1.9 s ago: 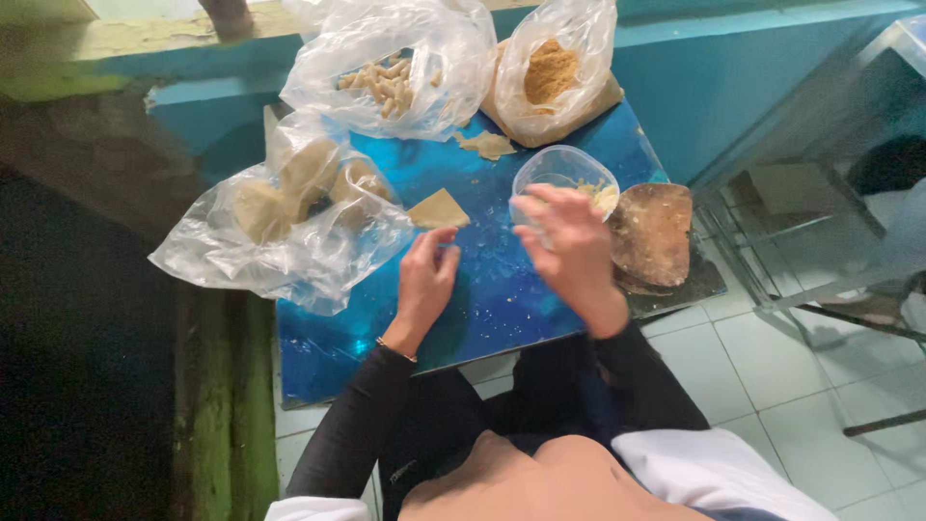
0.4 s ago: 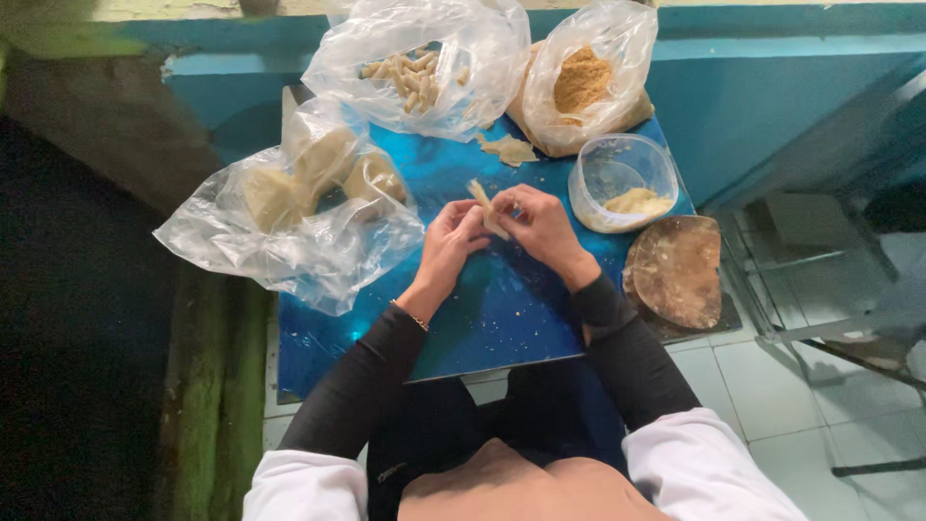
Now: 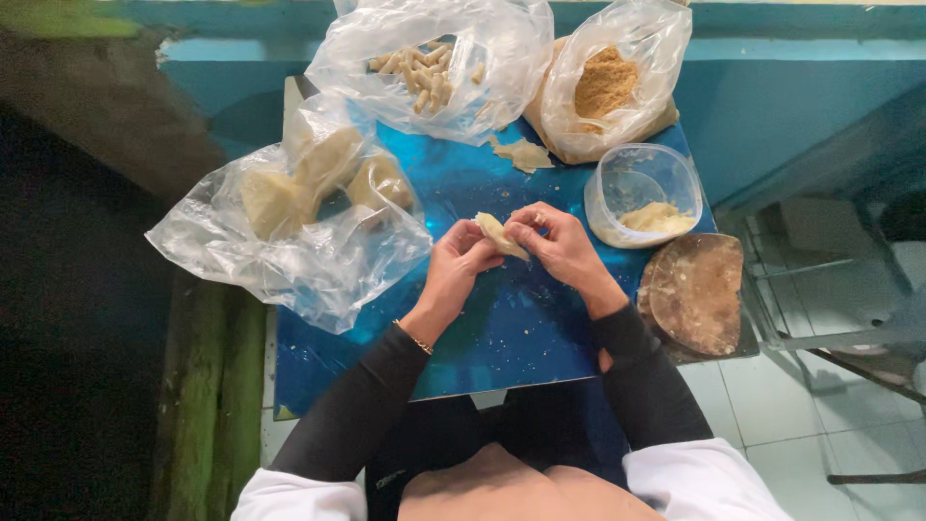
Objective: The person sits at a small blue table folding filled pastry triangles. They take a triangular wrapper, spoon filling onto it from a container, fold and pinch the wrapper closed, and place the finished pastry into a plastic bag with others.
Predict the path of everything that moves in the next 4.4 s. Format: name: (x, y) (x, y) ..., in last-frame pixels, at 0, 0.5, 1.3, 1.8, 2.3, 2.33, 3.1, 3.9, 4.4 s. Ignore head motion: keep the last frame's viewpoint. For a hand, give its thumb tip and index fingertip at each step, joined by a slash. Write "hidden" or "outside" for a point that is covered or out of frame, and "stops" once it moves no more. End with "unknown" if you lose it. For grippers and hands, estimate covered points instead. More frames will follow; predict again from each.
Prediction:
thin pastry wrapper: hidden hidden (577, 227) (514, 316) (532, 315) (532, 315) (532, 315) (519, 313) (523, 315)
left hand: (493, 239)/(494, 233) (487, 234)/(494, 231) (487, 227)/(487, 225) (476, 242)/(460, 204) (503, 335)/(509, 329) (503, 336)/(509, 329) (599, 216)/(602, 190) (491, 341)/(500, 334) (493, 340)/(499, 334)
right hand: (508, 232)/(508, 228) (505, 238)/(507, 229) (599, 223)/(596, 218) (530, 336)/(525, 297) (629, 237)/(628, 222) (626, 237)/(626, 223) (607, 225)/(613, 214) (559, 307)/(520, 286) (567, 304)/(534, 295)

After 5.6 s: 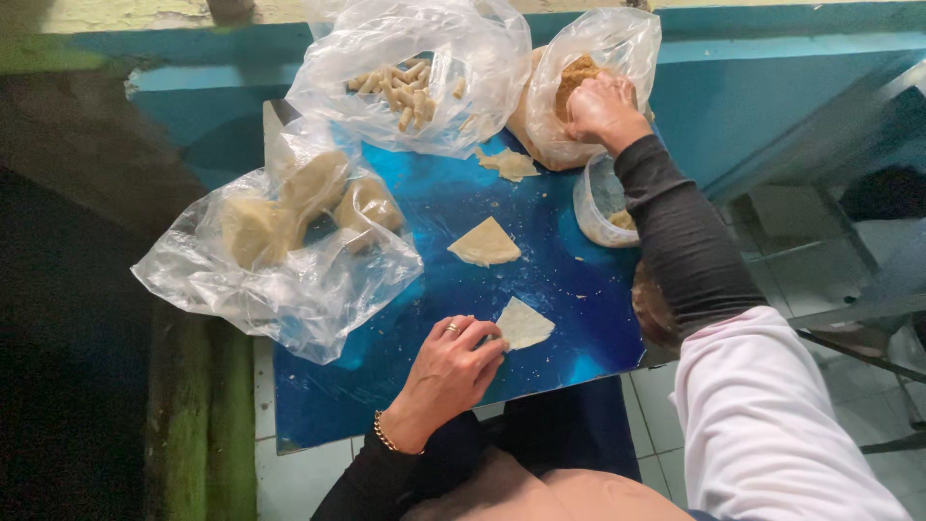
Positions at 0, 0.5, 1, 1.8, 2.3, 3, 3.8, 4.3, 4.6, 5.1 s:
small spoon: hidden (586, 114) (572, 172) (536, 308) (591, 128) hidden hidden hidden hidden hidden
left hand: (499, 360)/(503, 347) (499, 357)/(495, 352) (483, 336)/(490, 322) (504, 346)/(517, 326) (510, 352)/(512, 331) (488, 342)/(475, 338) (492, 326)/(481, 323) (518, 342)/(512, 330) (512, 335)/(510, 330) (501, 306)/(498, 304)
right hand: (578, 133)/(582, 125) (608, 101)/(603, 102) (609, 169)/(602, 168) (562, 304)/(557, 296) (629, 137)/(620, 136) (554, 284)/(557, 280) (542, 319)/(549, 300) (533, 346)/(530, 316) (532, 341)/(517, 321) (525, 322)/(520, 311)

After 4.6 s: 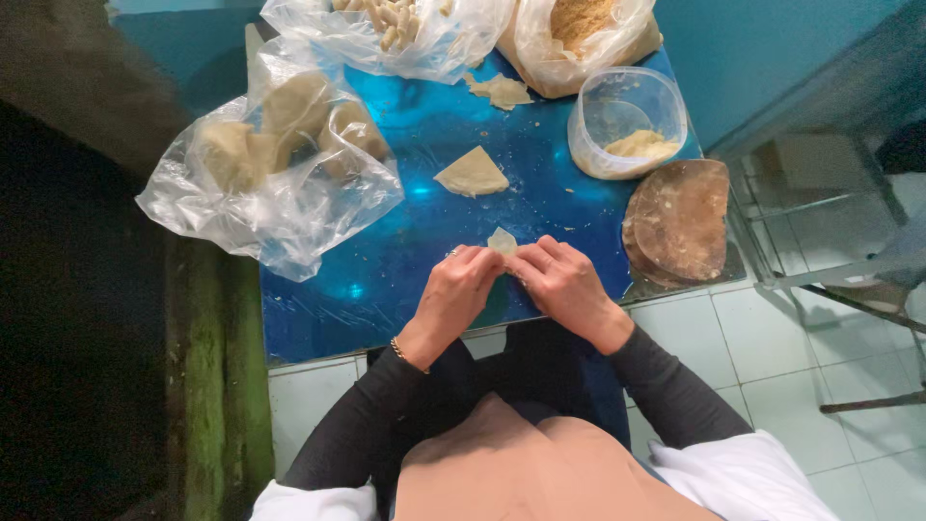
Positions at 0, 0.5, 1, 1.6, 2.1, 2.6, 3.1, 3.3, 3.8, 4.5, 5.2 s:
thin pastry wrapper: (502, 245) (502, 245) (499, 242) (503, 235) (495, 228) (498, 209) hidden hidden hidden hidden hidden
clear plastic bag of wrappers: (275, 162) (275, 162) (275, 162) (275, 162) (275, 162) (302, 152) (333, 141) (342, 146) (329, 137) (332, 193) (338, 140)
left hand: (500, 269)/(498, 264) (492, 243)/(489, 242) (497, 248)/(491, 249) (491, 241)/(488, 241) (482, 229)/(488, 221) (198, 191)/(210, 187) (268, 176)/(238, 143) (316, 225)/(299, 183) (274, 213)/(249, 172) (248, 242)/(237, 225) (258, 149)/(265, 124)
right hand: (521, 276)/(505, 255) (515, 258)/(510, 247) (505, 245)/(512, 236) (505, 239)/(506, 230) (502, 242)/(499, 218) (503, 217)/(500, 196) outside (404, 117)/(383, 72) (412, 148)/(394, 120) (443, 263)/(409, 203) (416, 158)/(399, 159)

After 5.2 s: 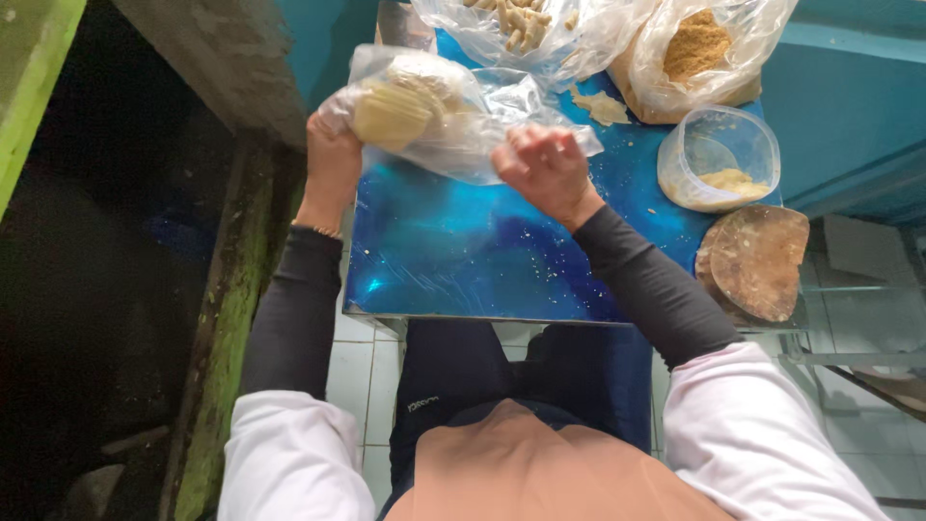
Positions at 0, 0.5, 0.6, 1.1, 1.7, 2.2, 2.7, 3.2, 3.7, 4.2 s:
thin pastry wrapper: hidden hidden hidden hidden hidden (591, 146) (579, 265) (589, 273) stops
clear plastic bag of wrappers: (449, 119) (430, 110) (423, 118) (422, 124) (432, 121) stops
left hand: (367, 114)/(378, 93) (323, 36)/(326, 29) (377, 60)/(323, 33) (374, 35)/(335, 28) (555, 218)/(563, 188) (544, 224)/(551, 196) (550, 262)/(560, 252) (553, 299)/(566, 287) (557, 286)/(560, 275) (554, 285)/(559, 275)
right hand: (511, 152)/(499, 148) (411, 220)/(397, 177) (390, 247)/(376, 197) (572, 173)/(570, 151) (562, 173)/(561, 168) (604, 133)/(604, 133) (595, 303)/(579, 276) (715, 213)/(721, 202) (628, 276)/(600, 250) (636, 270)/(610, 243)

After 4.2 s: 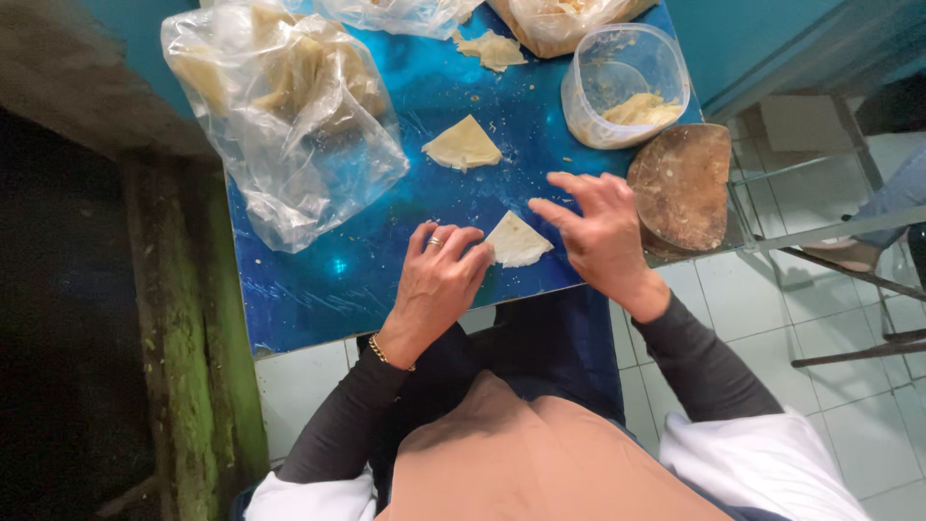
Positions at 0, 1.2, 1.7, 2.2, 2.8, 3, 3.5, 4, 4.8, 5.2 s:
thin pastry wrapper: (517, 242) (513, 220) (525, 234) (531, 250) (519, 258) (522, 260) (522, 251) (519, 229) (517, 254) (522, 233)
left hand: (486, 261)/(488, 250) (504, 214)/(509, 217) (512, 229)/(521, 233) (525, 251)/(526, 246) (512, 254)/(518, 254) (513, 249)/(520, 256) (517, 254)/(515, 254) (513, 246)/(507, 248) (508, 243)/(495, 227) (510, 240)/(508, 230)
right hand: (567, 224)/(534, 203) (531, 230)/(539, 226) (540, 232)/(537, 228) (543, 241)/(541, 242) (539, 252)/(535, 252) (546, 249)/(539, 250) (547, 251)/(540, 253) (534, 237)/(545, 208) (525, 251)/(530, 239) (523, 246)/(534, 217)

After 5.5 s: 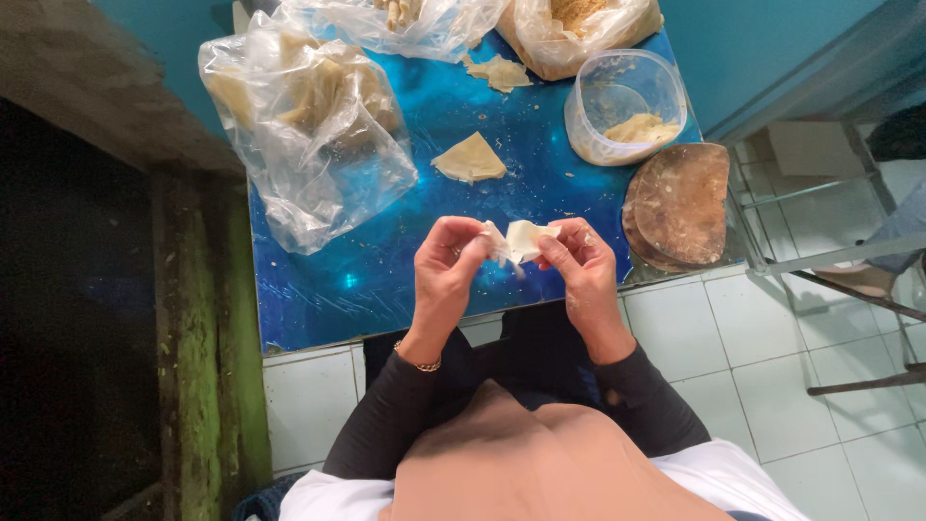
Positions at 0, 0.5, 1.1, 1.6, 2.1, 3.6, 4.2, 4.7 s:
thin pastry wrapper: (530, 240) (535, 241) (514, 257) stops
thin pastry wrapper: (493, 242) (447, 230) (449, 225) (474, 222) (471, 229) stops
left hand: (486, 238)/(486, 230) (441, 229)/(424, 222) (451, 218)/(443, 216) (483, 249)/(501, 220) (454, 288)/(469, 262) (510, 323)/(518, 291) (470, 278)/(473, 257) (463, 276)/(462, 259)
right hand: (544, 240)/(545, 232) (546, 240)/(555, 222) (526, 255)/(539, 240) (589, 227)/(602, 207) (618, 160)/(620, 143) (558, 254)/(517, 245) (552, 148)/(534, 140) outside

